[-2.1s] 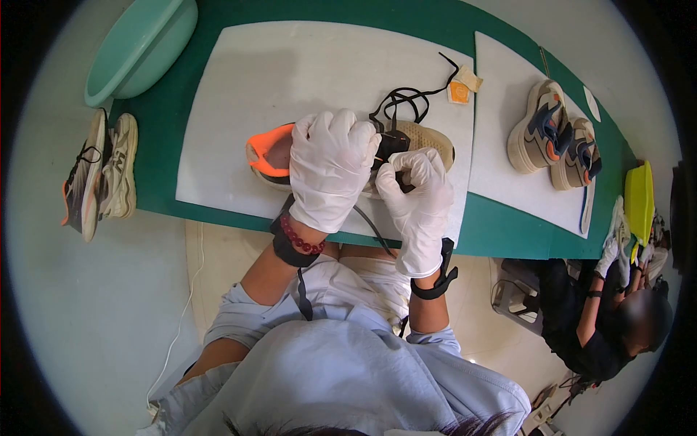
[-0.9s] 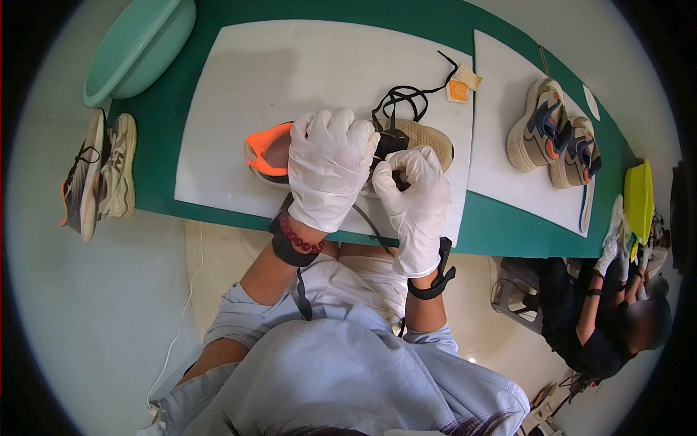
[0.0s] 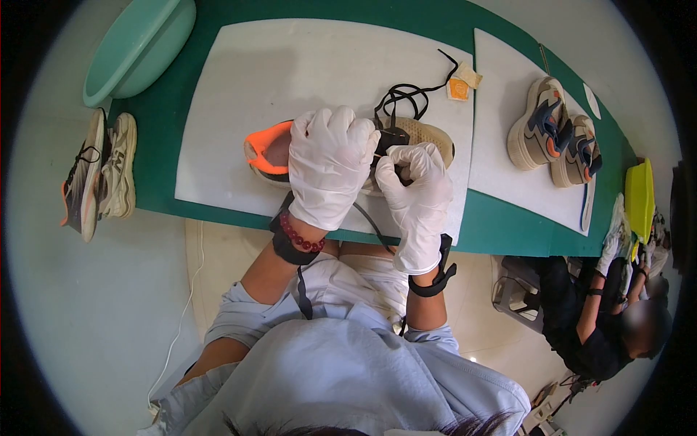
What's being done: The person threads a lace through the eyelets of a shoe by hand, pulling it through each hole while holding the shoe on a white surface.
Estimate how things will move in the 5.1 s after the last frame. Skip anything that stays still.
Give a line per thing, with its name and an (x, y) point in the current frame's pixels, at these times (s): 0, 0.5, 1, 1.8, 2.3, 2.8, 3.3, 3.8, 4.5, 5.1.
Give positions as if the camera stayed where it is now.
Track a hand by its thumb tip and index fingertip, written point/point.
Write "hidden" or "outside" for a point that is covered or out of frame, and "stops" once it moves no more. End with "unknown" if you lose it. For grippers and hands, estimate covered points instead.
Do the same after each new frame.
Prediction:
right hand: (382, 163)/(391, 161) (380, 161)/(392, 158) (380, 160)/(388, 158) (379, 160)/(391, 153) (383, 163)/(390, 157) (384, 163)/(389, 161) (384, 165)/(392, 167) (372, 156)/(384, 146) (380, 165)/(387, 169) (377, 166)/(388, 163)

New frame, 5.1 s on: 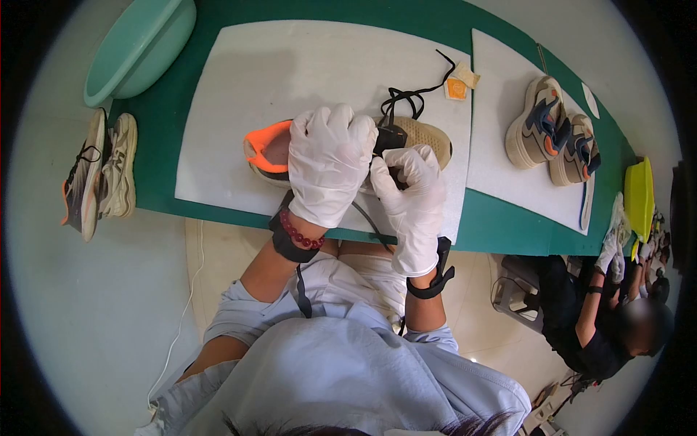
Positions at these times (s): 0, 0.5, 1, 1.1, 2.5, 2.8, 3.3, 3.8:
right hand: (376, 164)/(386, 161) (377, 150)/(387, 142) (377, 165)/(384, 163) (376, 165)/(384, 162) (378, 153)/(388, 155) (378, 153)/(384, 150) (378, 164)/(386, 164) (373, 159)/(386, 158)

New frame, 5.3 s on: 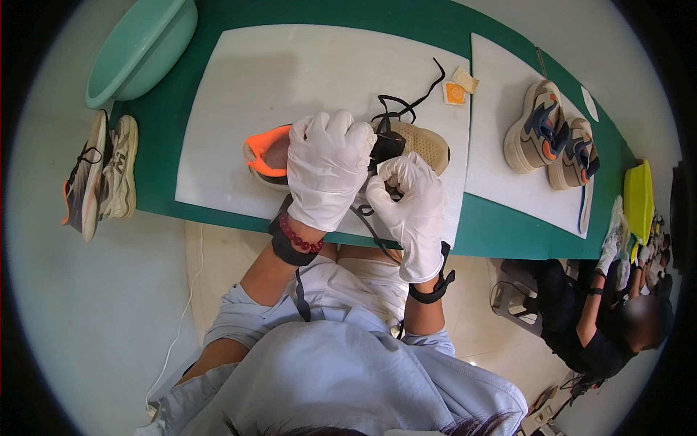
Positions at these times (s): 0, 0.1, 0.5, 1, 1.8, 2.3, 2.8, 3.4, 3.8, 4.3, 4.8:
beige sneaker with orange collar: (350, 157) (350, 157) (350, 157) (350, 157) (350, 157) (358, 167) (362, 192) (365, 165) (361, 162) stops
black shoelace: (388, 129) (388, 129) (387, 129) (387, 130) (387, 130) (400, 133) (408, 160) (407, 142) (400, 140) stops
left hand: (366, 138)/(363, 132) (367, 139)/(363, 133) (366, 141)/(364, 134) (367, 138)/(363, 133) (367, 138)/(363, 133) (368, 151)/(374, 137) (353, 186)/(367, 170) (380, 146)/(379, 142) (375, 141)/(377, 136) stops
right hand: (374, 180)/(384, 183) (372, 181)/(383, 183) (369, 159)/(380, 157) (375, 168)/(383, 170) (373, 175)/(380, 179) (449, 141)/(445, 102) (455, 127)/(459, 107) (385, 186)/(409, 176) (390, 178)/(398, 180) (380, 178)/(398, 172) (382, 170)/(389, 168)

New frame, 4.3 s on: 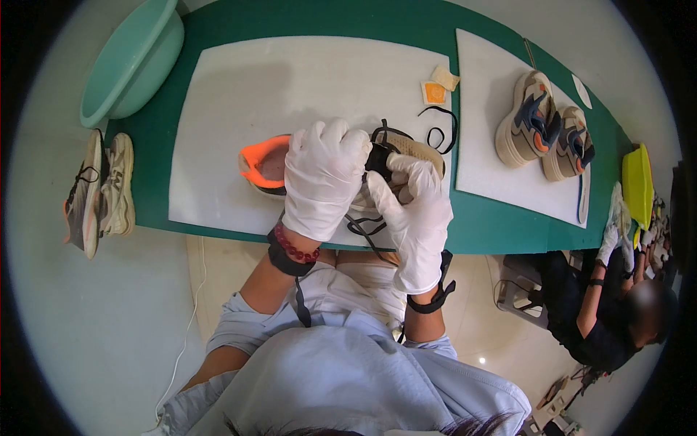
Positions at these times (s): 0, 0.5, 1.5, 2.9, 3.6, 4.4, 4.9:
left hand: (363, 147)/(362, 139) (364, 148)/(363, 139) (363, 147)/(360, 140) (363, 146)/(360, 139) (362, 146)/(358, 139) (352, 156)/(350, 140) (345, 147)/(344, 139)
right hand: (368, 182)/(386, 176) (370, 174)/(377, 171) (375, 190)/(380, 192) (370, 190)/(381, 190) (371, 177)/(379, 177) (377, 180)/(384, 184) (373, 190)/(380, 189)

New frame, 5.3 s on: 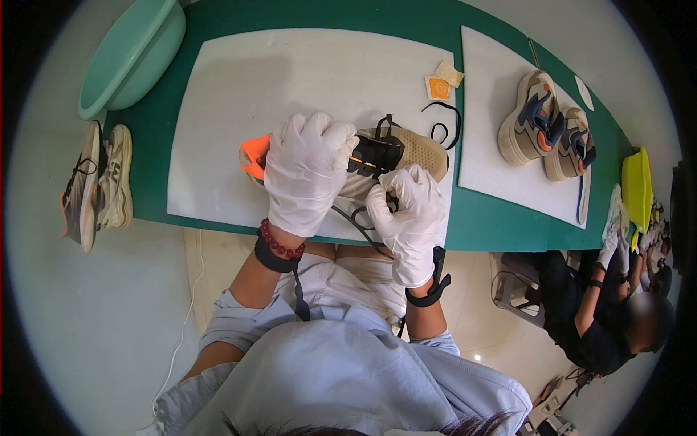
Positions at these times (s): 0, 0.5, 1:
right hand: (377, 191)/(384, 188) (376, 196)/(385, 199) (377, 202)/(386, 205)

